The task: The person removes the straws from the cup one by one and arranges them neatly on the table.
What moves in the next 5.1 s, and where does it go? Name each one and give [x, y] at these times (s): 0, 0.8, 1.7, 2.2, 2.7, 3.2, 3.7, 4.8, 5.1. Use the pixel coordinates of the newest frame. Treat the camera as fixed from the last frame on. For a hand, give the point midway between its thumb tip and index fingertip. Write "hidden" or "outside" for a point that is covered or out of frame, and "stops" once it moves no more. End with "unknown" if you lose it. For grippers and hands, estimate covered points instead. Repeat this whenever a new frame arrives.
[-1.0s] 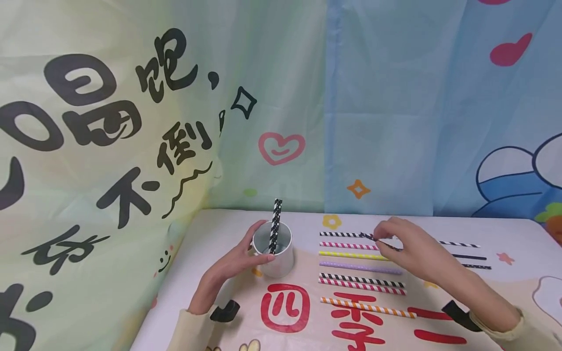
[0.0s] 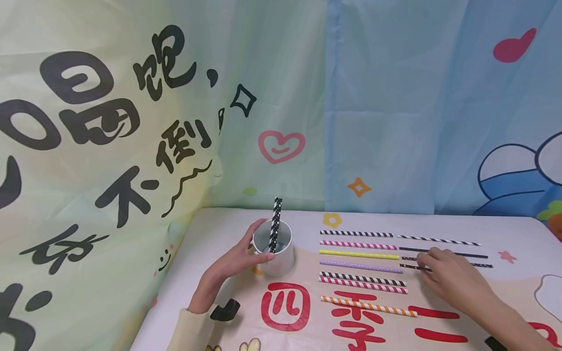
black straw with small white motifs: [435, 270] [453, 277] [455, 277] stops
right hand: [419, 270] [430, 276] [429, 271] [416, 265] [387, 255] [345, 233] [309, 223] [284, 217] [287, 216]

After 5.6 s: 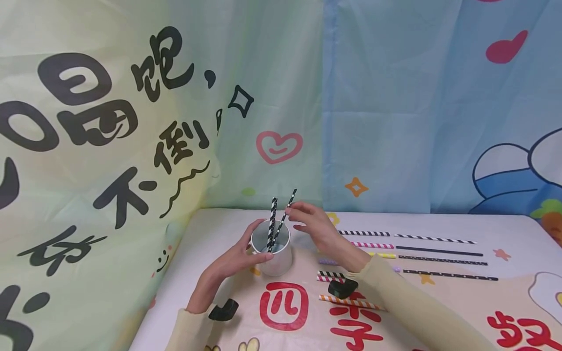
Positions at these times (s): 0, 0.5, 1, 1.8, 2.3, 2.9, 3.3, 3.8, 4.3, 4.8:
black straw with white dots: [284, 218] [296, 208] [316, 207] [355, 243] [387, 263] [431, 278] [452, 284] stops
right hand: [293, 209] [309, 195] [328, 196] [347, 242] [368, 265] [404, 277] [424, 285] [428, 286] stops

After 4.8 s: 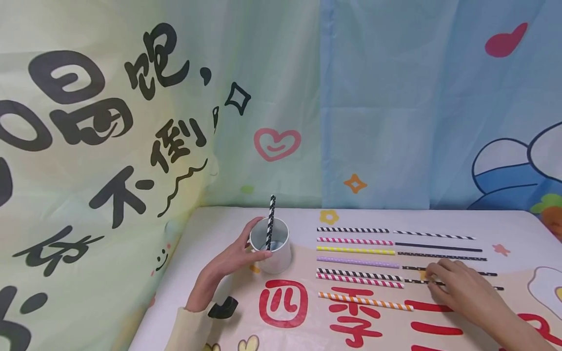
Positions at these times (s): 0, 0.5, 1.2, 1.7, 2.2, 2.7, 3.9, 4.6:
right hand: [427, 280] [419, 272] [392, 258] [364, 255] [331, 243] [309, 223] [278, 215] [284, 211]

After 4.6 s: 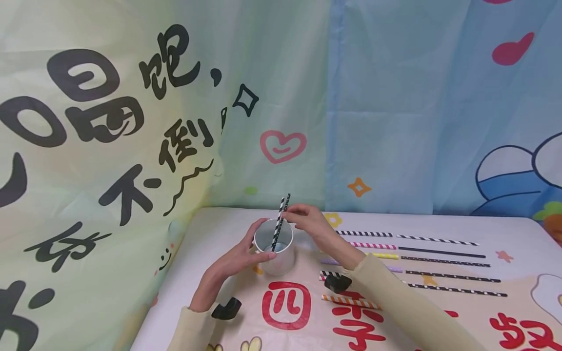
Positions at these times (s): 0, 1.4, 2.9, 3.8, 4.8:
black finely speckled straw: [281, 222] [308, 214] [354, 246] [391, 270] [446, 289]
right hand: [289, 213] [328, 199] [346, 246] [371, 268] [412, 290]

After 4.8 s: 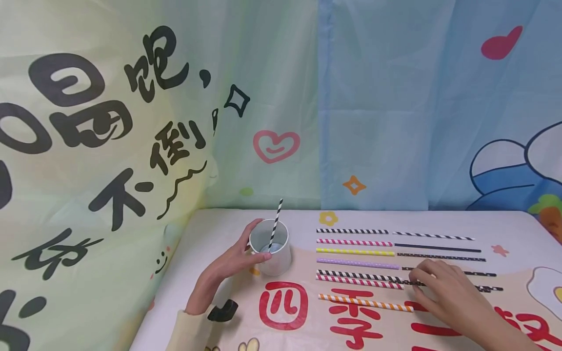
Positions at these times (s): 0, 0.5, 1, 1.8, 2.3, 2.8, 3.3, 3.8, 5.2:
black finely speckled straw: [439, 286] [462, 299] stops
right hand: [408, 287] [432, 299] [433, 297] [430, 296] [431, 297] [429, 291] [419, 285] [393, 274] [292, 220]

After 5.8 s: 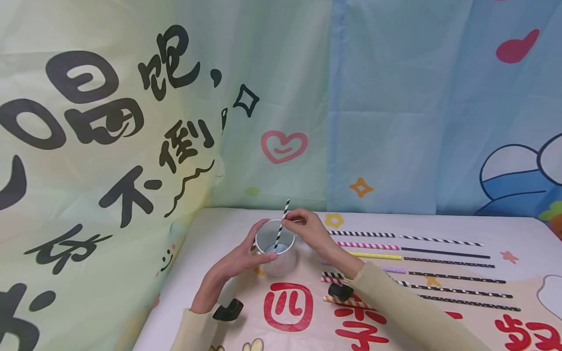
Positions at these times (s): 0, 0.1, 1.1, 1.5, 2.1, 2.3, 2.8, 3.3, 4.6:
black and white striped straw: [282, 224] [282, 224] [283, 224] [292, 220] [305, 214] [311, 212] [331, 216] [346, 236] [422, 290]
right hand: [290, 219] [289, 219] [291, 217] [304, 209] [319, 200] [325, 200] [340, 206] [345, 231] [420, 291]

